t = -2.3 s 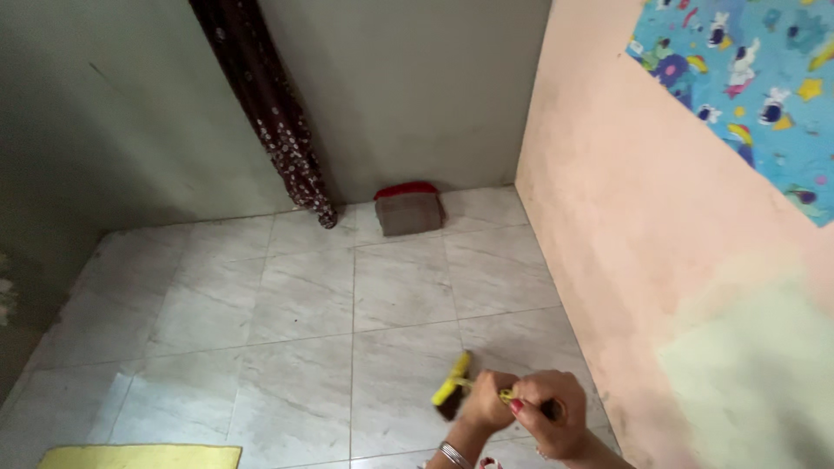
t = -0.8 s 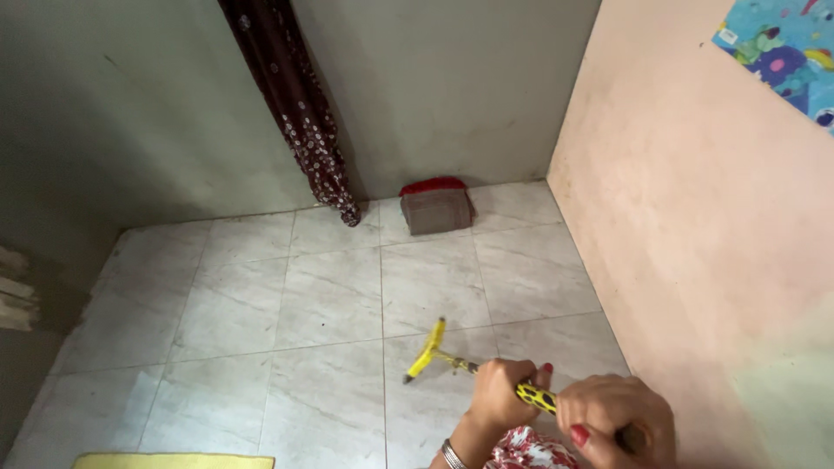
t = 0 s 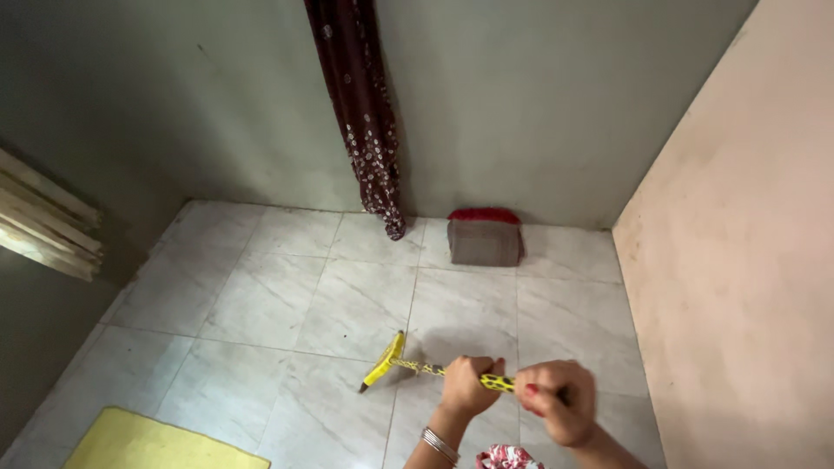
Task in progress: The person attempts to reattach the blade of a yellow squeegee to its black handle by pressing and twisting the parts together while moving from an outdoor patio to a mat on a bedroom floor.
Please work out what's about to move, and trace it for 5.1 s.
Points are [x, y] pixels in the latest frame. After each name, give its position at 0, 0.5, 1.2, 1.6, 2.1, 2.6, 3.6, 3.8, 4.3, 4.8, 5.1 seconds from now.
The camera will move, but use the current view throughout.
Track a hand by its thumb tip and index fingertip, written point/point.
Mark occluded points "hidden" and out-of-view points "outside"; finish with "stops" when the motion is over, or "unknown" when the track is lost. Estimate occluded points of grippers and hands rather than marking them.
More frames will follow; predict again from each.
yellow broom with black-spotted handle: [390, 362] [533, 322] [430, 273] [432, 244] [313, 218] [355, 210] [307, 163] [322, 152] [274, 122] [318, 125] [280, 134]
left hand: [504, 361]/[488, 380] [586, 350]/[573, 348] [542, 276]/[525, 293] [485, 270]/[478, 267] [410, 225]/[398, 240] [404, 233]/[403, 232] [374, 178]/[365, 188] [365, 168]/[365, 172] [343, 113]/[343, 128] [358, 141]/[360, 150] [338, 131]/[339, 146]
right hand: [532, 386]/[552, 406] [567, 345]/[583, 346] [572, 261]/[591, 277] [448, 245]/[462, 248] [401, 203]/[416, 215] [355, 208]/[367, 209] [330, 148]/[340, 146] [320, 142]/[330, 141] [336, 81]/[345, 85] [333, 104]/[344, 104] [334, 91]/[343, 92]

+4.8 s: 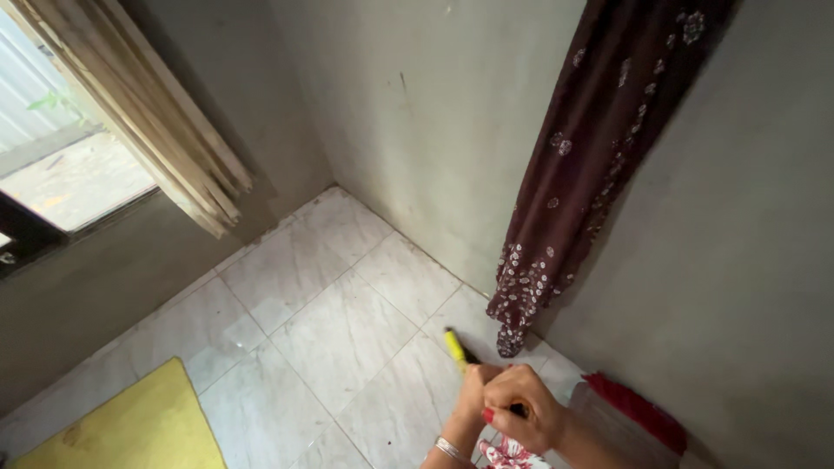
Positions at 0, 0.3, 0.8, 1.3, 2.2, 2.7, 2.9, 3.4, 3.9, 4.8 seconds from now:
yellow broom with black-spotted handle: [457, 353] [393, 350] [432, 261] [406, 227] [367, 207] [391, 162] [396, 164] [355, 203] [408, 128] [419, 138]
left hand: [511, 374]/[505, 384] [486, 348]/[476, 371] [501, 284]/[493, 286] [455, 255]/[448, 256] [420, 222]/[415, 225] [441, 175]/[438, 177] [432, 185]/[430, 184] [410, 170]/[409, 182] [439, 148]/[437, 149] [454, 142]/[450, 145]
right hand: [493, 414]/[516, 414] [509, 382]/[525, 384] [490, 278]/[513, 267] [421, 225]/[430, 224] [391, 186]/[401, 191] [407, 118]/[421, 125] [396, 149]/[407, 151] [415, 115]/[428, 121] [418, 108]/[426, 113] [454, 82]/[456, 85]

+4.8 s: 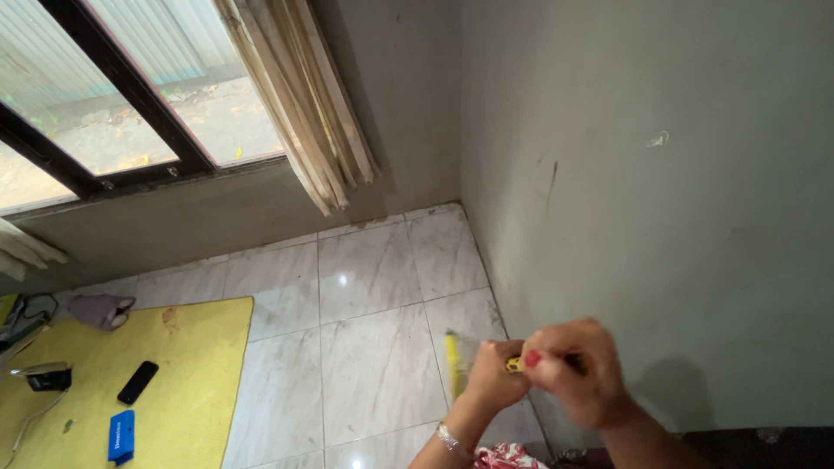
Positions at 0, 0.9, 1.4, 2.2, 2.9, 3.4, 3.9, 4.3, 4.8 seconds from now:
yellow broom with black-spotted handle: [455, 365] [384, 336] [393, 255] [400, 204] [323, 219] [395, 151] [366, 158] [417, 107] [353, 140]
left hand: [531, 364]/[525, 363] [501, 321]/[495, 325] [448, 278]/[444, 281] [450, 228]/[448, 230] [426, 217]/[418, 225] [432, 180]/[431, 180] [430, 139]/[427, 146] [450, 132]/[447, 134] [429, 113]/[427, 122]
right hand: [536, 354]/[537, 364] [533, 291]/[551, 306] [420, 268]/[436, 271] [399, 199]/[410, 204] [414, 157]/[431, 167] [390, 147]/[394, 149] [427, 80]/[419, 70] [415, 103]/[423, 102] [432, 52]/[443, 55]

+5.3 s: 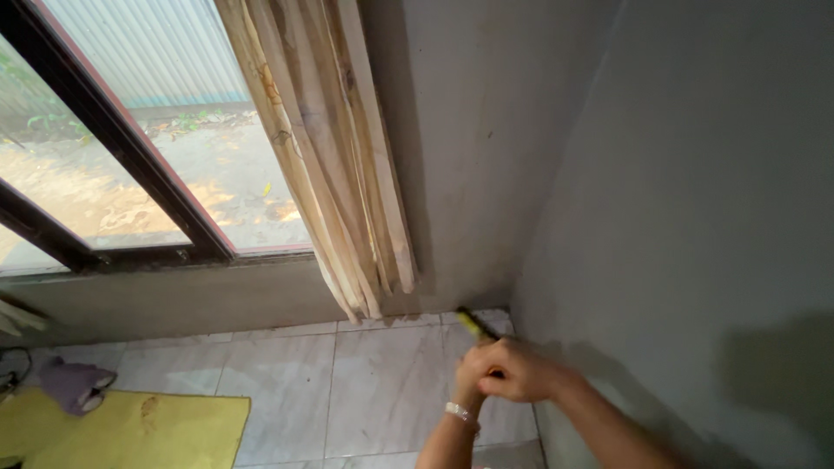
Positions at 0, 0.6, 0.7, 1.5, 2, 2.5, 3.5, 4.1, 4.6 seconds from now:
yellow broom with black-spotted handle: [473, 328] [415, 383] [439, 360] [410, 367] [488, 339] [442, 396] [488, 394] [446, 428] [398, 460]
left hand: [511, 364]/[508, 353] [537, 346]/[526, 362] [540, 346]/[529, 355] [523, 327]/[511, 342] [533, 365]/[524, 357] [561, 346]/[543, 353] [607, 382]/[587, 387] [514, 405]/[506, 402] [482, 396]/[469, 408]
right hand: [489, 384]/[487, 382] [568, 374]/[587, 375] [556, 378]/[572, 377] [562, 345]/[576, 343] [524, 379]/[536, 376] [595, 321]/[617, 334] [657, 340]/[662, 366] [513, 403]/[524, 412] [485, 426]/[499, 432]

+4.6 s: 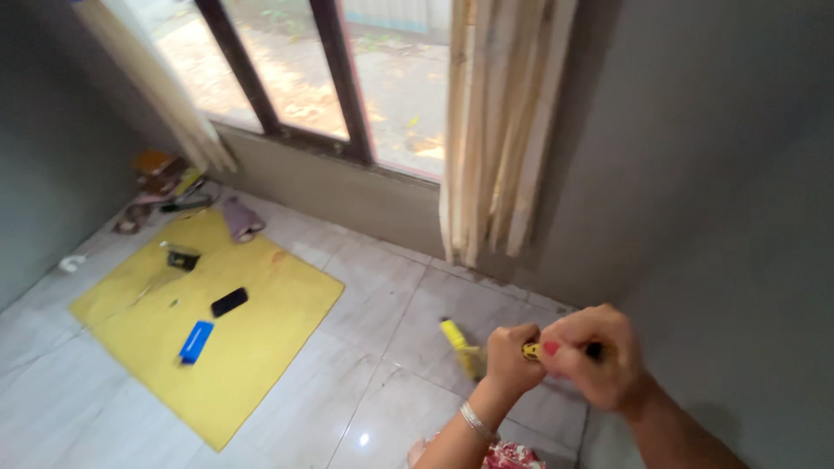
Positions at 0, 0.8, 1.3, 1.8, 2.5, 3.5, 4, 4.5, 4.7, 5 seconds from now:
yellow broom with black-spotted handle: [461, 348] [324, 430] outside outside outside [438, 360] [343, 369] [441, 252] [440, 231] [339, 288]
left hand: [553, 344]/[536, 349] [450, 355]/[438, 378] [455, 384]/[449, 370] [322, 437]/[326, 457] [326, 460]/[327, 457] [456, 316]/[451, 309] [432, 289]/[431, 305] [504, 240]/[499, 243] [478, 246]/[475, 246] [427, 242]/[426, 256]
right hand: [556, 345]/[566, 358] [481, 363]/[496, 380] [397, 425]/[400, 428] outside outside [408, 335]/[413, 332] [456, 266]/[464, 269] [495, 220]/[503, 220] [442, 248]/[451, 247] [441, 217]/[449, 223]

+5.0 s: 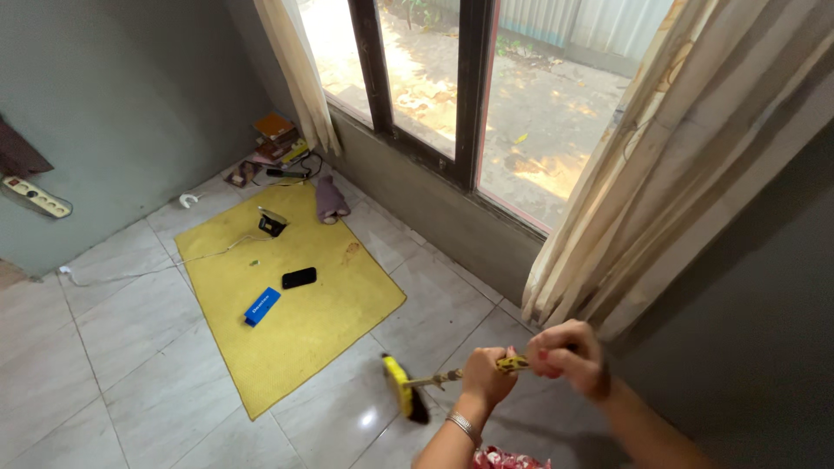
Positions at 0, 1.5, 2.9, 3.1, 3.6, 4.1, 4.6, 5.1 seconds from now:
yellow broom with black-spotted handle: [403, 384] [356, 279] [399, 190] [368, 214] [394, 137] [337, 143] [317, 91] [313, 123]
left hand: [518, 349]/[511, 364] [452, 267]/[443, 278] [441, 192]/[438, 198] [430, 172]/[430, 186] [436, 130]/[432, 139] [386, 118]/[387, 131] [349, 120]/[350, 130] [356, 99]/[355, 109]
right hand: [554, 358]/[562, 369] [435, 251]/[442, 254] [437, 165]/[445, 164] [451, 125]/[459, 128] [431, 84]/[439, 87] [381, 69]/[391, 71] [336, 117]/[344, 115] [342, 69]/[341, 76]

